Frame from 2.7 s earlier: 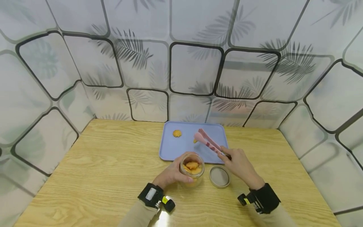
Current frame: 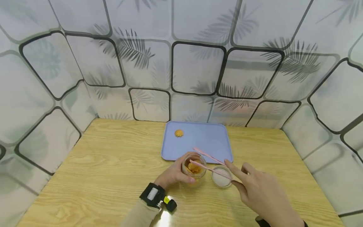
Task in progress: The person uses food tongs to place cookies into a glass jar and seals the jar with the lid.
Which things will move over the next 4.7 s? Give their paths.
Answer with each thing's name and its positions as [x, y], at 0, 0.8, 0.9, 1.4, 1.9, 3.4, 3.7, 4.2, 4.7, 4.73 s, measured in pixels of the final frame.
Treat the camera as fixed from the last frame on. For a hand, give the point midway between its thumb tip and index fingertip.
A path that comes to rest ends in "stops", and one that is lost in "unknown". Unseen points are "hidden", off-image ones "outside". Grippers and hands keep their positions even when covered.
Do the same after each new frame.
pink food tongs: [218, 167] [210, 142] [208, 141] [195, 137] [191, 140] [216, 149] [218, 157] [219, 171] [219, 174] [219, 174]
orange cookie: [179, 133] [179, 133] [179, 133] [179, 133] [179, 133] [195, 134] [194, 145] [192, 158] [193, 162] [193, 162]
right hand: [226, 172] [215, 146] [211, 143] [197, 138] [193, 141] [222, 154] [226, 164] [226, 174] [225, 177] [225, 177]

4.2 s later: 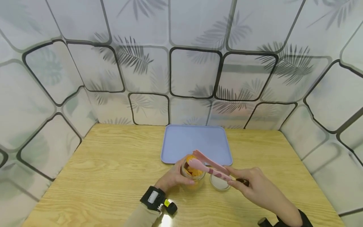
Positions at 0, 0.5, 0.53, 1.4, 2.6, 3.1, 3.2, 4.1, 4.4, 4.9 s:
pink food tongs: [217, 171] [217, 174] [217, 174] [225, 167] [255, 158] [257, 162] stops
round white jar lid: [220, 181] [220, 181] [220, 181] [220, 181] [220, 181] [220, 181] [221, 179] [201, 161] [195, 164] [194, 165]
right hand: [224, 175] [224, 177] [224, 178] [230, 170] [257, 166] [225, 169] [217, 173] [204, 166] [197, 170] [199, 172]

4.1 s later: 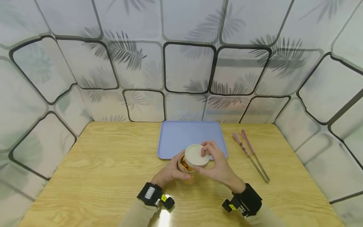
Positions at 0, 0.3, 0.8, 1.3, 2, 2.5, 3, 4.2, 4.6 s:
round white jar lid: [197, 156] [190, 159] [190, 160] [189, 160] [189, 161] [190, 162] [190, 163] [190, 162] [189, 160]
right hand: [200, 161] [193, 165] [194, 167] [192, 165] [185, 165] [180, 165] [181, 167] [181, 166] [181, 163]

